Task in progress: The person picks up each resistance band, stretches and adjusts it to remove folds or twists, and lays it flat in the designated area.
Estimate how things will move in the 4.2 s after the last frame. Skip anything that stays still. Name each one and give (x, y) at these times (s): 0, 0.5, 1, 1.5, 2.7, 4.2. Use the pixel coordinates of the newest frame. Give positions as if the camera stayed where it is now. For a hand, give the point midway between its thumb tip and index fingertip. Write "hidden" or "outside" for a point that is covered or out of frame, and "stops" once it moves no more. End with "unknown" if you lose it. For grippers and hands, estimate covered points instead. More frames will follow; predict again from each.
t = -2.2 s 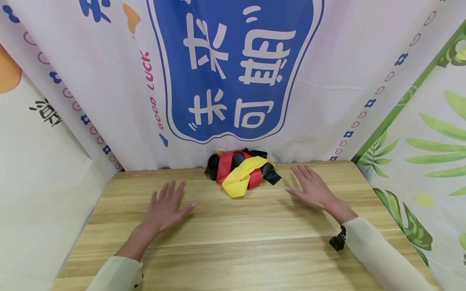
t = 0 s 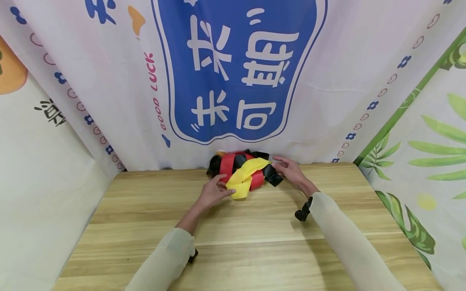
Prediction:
yellow resistance band: (243, 175) (244, 175) (242, 176) (240, 177) (240, 178) (242, 198)
left hand: (224, 183) (225, 184) (222, 184) (217, 180) (206, 173) (203, 190)
right hand: (266, 160) (265, 162) (260, 163) (260, 166) (268, 174) (271, 198)

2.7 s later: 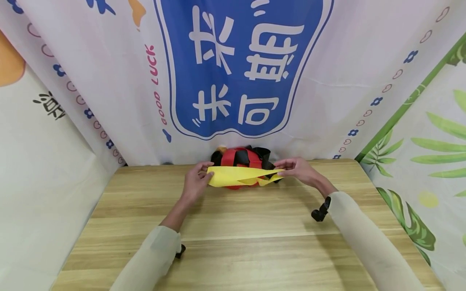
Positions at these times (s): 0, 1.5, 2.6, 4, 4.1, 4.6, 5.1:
yellow resistance band: (242, 175) (243, 194) (242, 199) stops
left hand: (207, 168) (204, 186) stops
right hand: (270, 170) (272, 194) stops

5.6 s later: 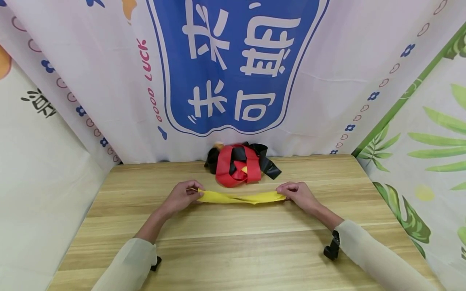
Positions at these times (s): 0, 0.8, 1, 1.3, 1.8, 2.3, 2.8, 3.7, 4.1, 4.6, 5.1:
yellow resistance band: (240, 199) (242, 203) (242, 203) (242, 203) (242, 203) (243, 203) (244, 203) (240, 202) (235, 203) (228, 204) (229, 206)
left hand: (198, 193) (197, 208) (197, 210) (199, 211) (215, 200) (226, 204) (226, 202) (211, 198) (201, 199) (189, 197) (188, 197)
right hand: (271, 191) (270, 192) (269, 193) (269, 193) (269, 193) (269, 194) (269, 194) (267, 202) (263, 204) stops

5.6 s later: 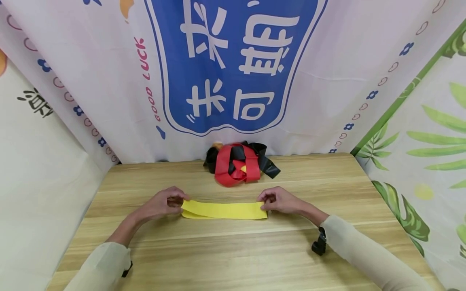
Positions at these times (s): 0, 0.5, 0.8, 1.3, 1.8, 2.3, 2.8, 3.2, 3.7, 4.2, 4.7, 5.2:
yellow resistance band: (224, 211) (221, 210) (219, 211) (218, 211) (219, 211) (220, 211) (220, 211) (218, 210) (215, 211) (212, 213) (202, 213) (195, 212)
left hand: (181, 205) (176, 208) (175, 207) (173, 205) (173, 205) (177, 205) (176, 207) (173, 210) (171, 217) (169, 229) (164, 241) (160, 250)
right hand: (253, 205) (252, 205) (252, 205) (253, 208) (253, 207) (253, 203) (254, 201) (251, 201) (246, 195) (242, 187) (230, 177) (216, 170)

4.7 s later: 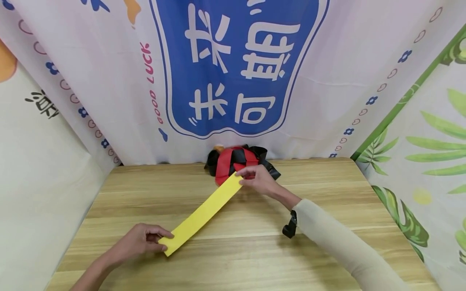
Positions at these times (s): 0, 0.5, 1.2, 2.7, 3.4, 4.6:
yellow resistance band: (202, 215) (195, 214) (185, 219) (169, 232) (168, 234) (169, 236)
left hand: (165, 242) (161, 251) (157, 264) unknown
right hand: (231, 179) (217, 172) (198, 173) (173, 186) (173, 190) (174, 193)

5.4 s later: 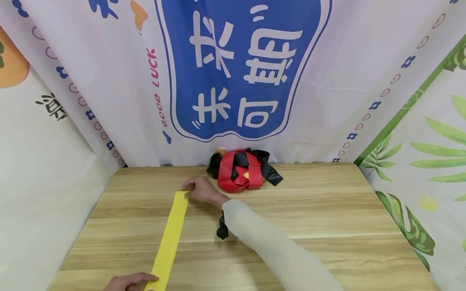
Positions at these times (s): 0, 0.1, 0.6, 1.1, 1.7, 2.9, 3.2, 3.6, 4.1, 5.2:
right hand: (178, 191) (178, 190) (182, 188) (194, 186) (218, 180) (246, 165) (248, 164) (247, 165) (244, 167) (244, 169)

